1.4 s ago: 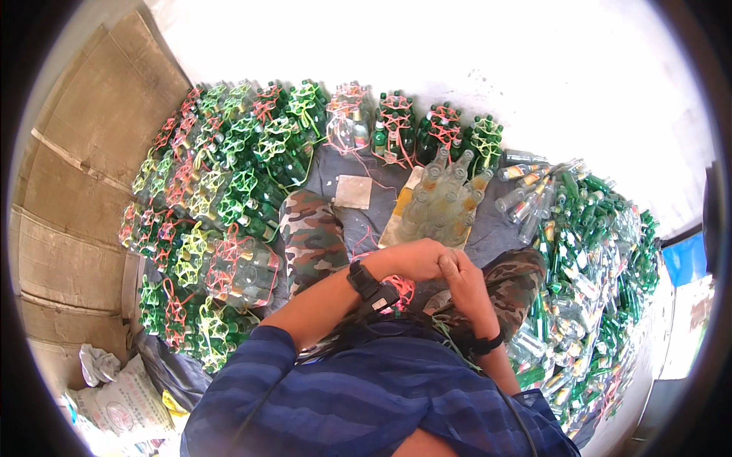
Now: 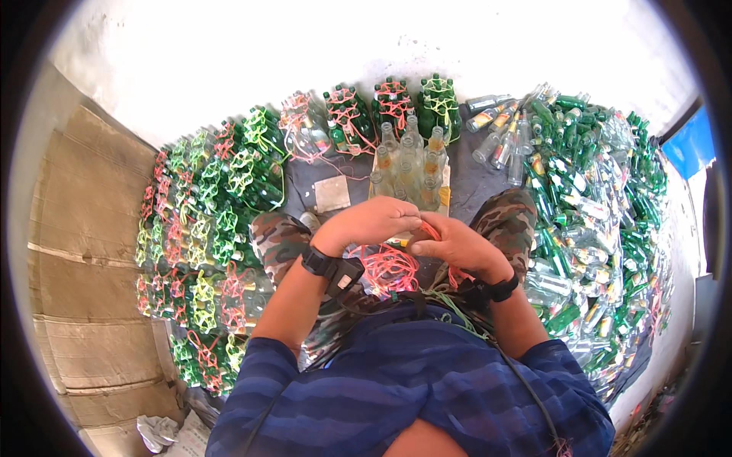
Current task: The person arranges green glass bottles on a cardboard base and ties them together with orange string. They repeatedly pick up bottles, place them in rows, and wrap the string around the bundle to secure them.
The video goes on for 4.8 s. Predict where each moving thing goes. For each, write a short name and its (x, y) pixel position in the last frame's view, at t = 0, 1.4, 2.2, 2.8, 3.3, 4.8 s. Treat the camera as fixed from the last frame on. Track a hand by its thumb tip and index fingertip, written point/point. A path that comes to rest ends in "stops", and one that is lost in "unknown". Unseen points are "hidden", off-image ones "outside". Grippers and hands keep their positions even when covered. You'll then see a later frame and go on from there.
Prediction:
orange string: (430, 231) (410, 118) (445, 178) (436, 192) (446, 203) (407, 240)
left hand: (417, 223)/(413, 228) (362, 135)/(369, 128) (372, 169)/(380, 168) (369, 191)/(372, 183) (370, 212)/(371, 205) (400, 231)/(405, 233)
right hand: (416, 245)/(411, 227) (452, 125)/(447, 130) (455, 194)/(447, 185) (448, 194)/(452, 199) (448, 210)/(449, 214) (416, 237)/(413, 239)

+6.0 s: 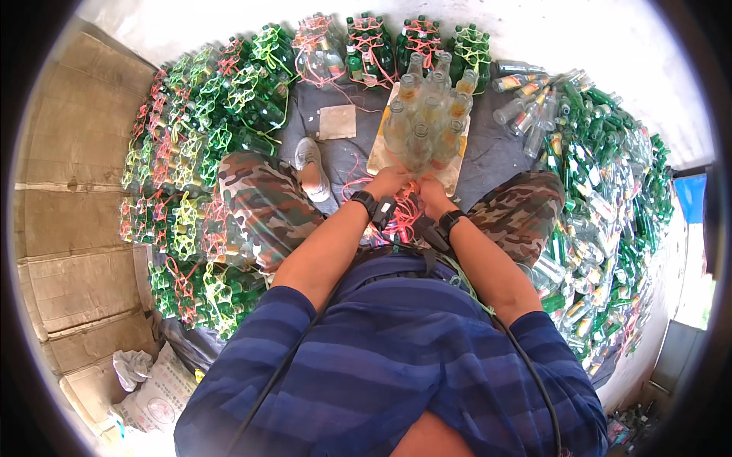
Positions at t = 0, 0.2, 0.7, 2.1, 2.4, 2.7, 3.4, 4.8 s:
orange string: (412, 183) (411, 185) (412, 180) (411, 179) (411, 181) (416, 182) (416, 176) (430, 183)
left hand: (412, 172)/(412, 177) (414, 175)/(406, 181) (413, 185)/(415, 186) (413, 175)/(417, 181) (415, 179)/(417, 184) (416, 178)/(417, 187) (414, 191)/(419, 171) (427, 181)/(429, 189)
right hand: (416, 174)/(415, 176) (415, 179)/(415, 181) (416, 180)/(416, 181) (417, 194)/(418, 192) (411, 189)/(417, 180) (415, 190)/(413, 191) (431, 185)/(432, 187) (441, 182)/(442, 181)

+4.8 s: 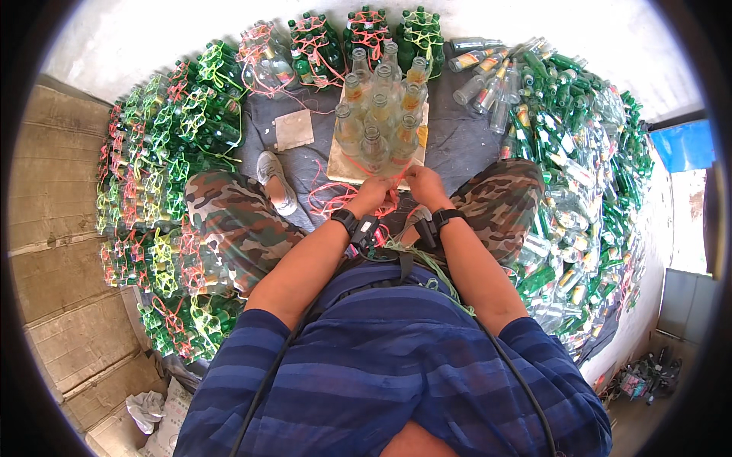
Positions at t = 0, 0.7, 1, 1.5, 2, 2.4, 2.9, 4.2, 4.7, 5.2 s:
left hand: (393, 179)/(396, 187) (396, 182)/(401, 189) (397, 185)/(400, 190) (396, 186)/(397, 191) (393, 187)/(388, 181) (394, 186)/(395, 184) (393, 188)/(397, 183) (389, 195)/(388, 184) stops
right hand: (407, 177)/(408, 176) (398, 181)/(395, 179) (397, 181)/(396, 179) (397, 183)/(395, 178) (397, 185)/(395, 181) (398, 186)/(396, 182) (397, 189)/(396, 181) (391, 202)/(395, 207) (396, 212)/(396, 211) (396, 193)/(396, 200)

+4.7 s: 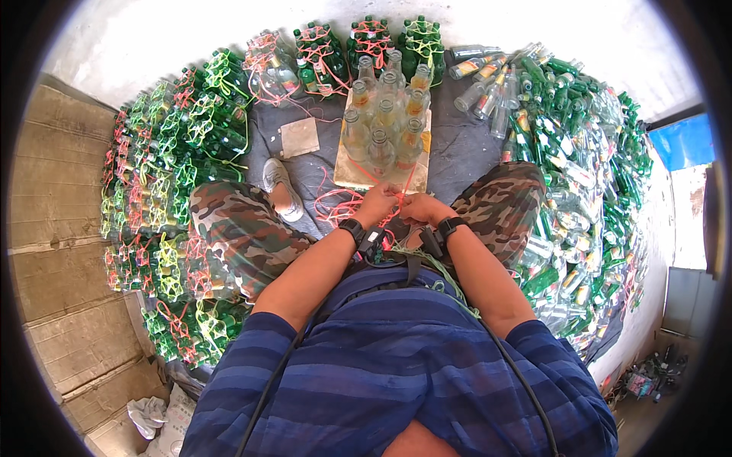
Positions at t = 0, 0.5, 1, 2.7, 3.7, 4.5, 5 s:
left hand: (397, 200)/(398, 191) (398, 200)/(398, 194) (395, 200)/(396, 193) (389, 211)/(385, 204) (375, 220)/(374, 224) (387, 235)/(398, 236) (384, 241)/(392, 238)
right hand: (401, 216)/(402, 215) (401, 198)/(401, 205) (398, 207)/(399, 211) (404, 172)/(402, 177) (390, 197)/(385, 202) (396, 197)/(391, 201) (400, 177)/(398, 181)

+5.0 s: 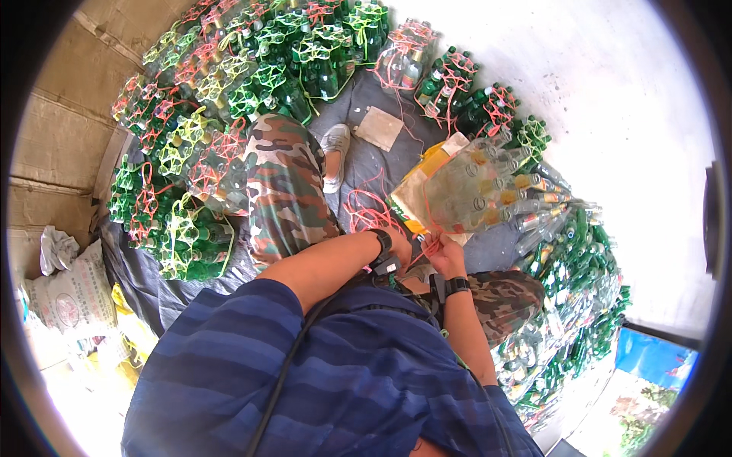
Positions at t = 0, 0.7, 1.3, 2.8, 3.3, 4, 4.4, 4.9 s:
left hand: (393, 269)/(398, 271) (412, 258)/(412, 254) (429, 243)/(423, 248) (417, 237)/(416, 239) (418, 234)/(416, 237) (418, 233)/(416, 235) (411, 229)/(408, 231) (411, 240)/(411, 245)
right hand: (439, 229)/(435, 231) (443, 230)/(435, 230) (434, 225)/(427, 225) (430, 226)/(426, 224) (462, 222)/(461, 220) (463, 216)/(463, 214) (466, 218)/(466, 217) (450, 237)/(447, 236)

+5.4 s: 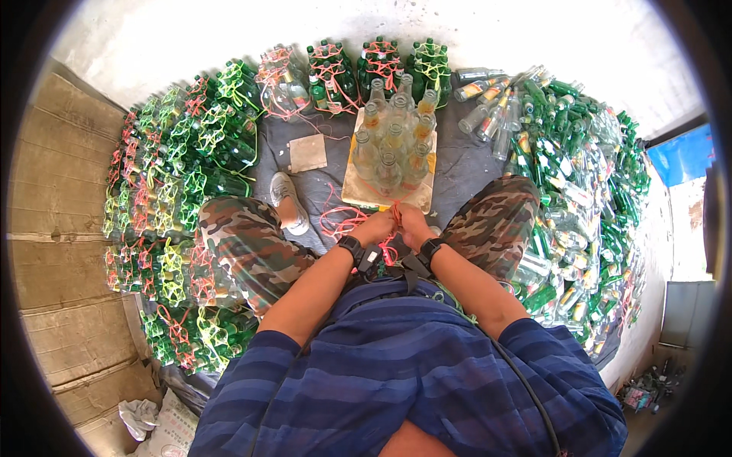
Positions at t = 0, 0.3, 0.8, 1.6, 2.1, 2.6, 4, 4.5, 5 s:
orange string: (396, 213) (392, 214) (392, 209) (382, 197) (396, 209) (404, 213) (401, 200) (405, 198) (397, 191)
left hand: (392, 231)/(395, 228) (390, 230)/(390, 229) (383, 230)/(385, 228) (362, 184)/(362, 181) (374, 179)/(375, 153) (401, 182)/(392, 158) (398, 172)/(397, 157) (398, 173)/(393, 159) (393, 172)/(380, 170)
right hand: (396, 205)/(393, 208) (391, 205)/(389, 207) (389, 196)/(389, 201) (393, 196)/(394, 204) (409, 200)/(411, 204) (404, 180)/(405, 185) (405, 146)/(413, 147) (404, 168)/(412, 173) (401, 186)/(403, 182)

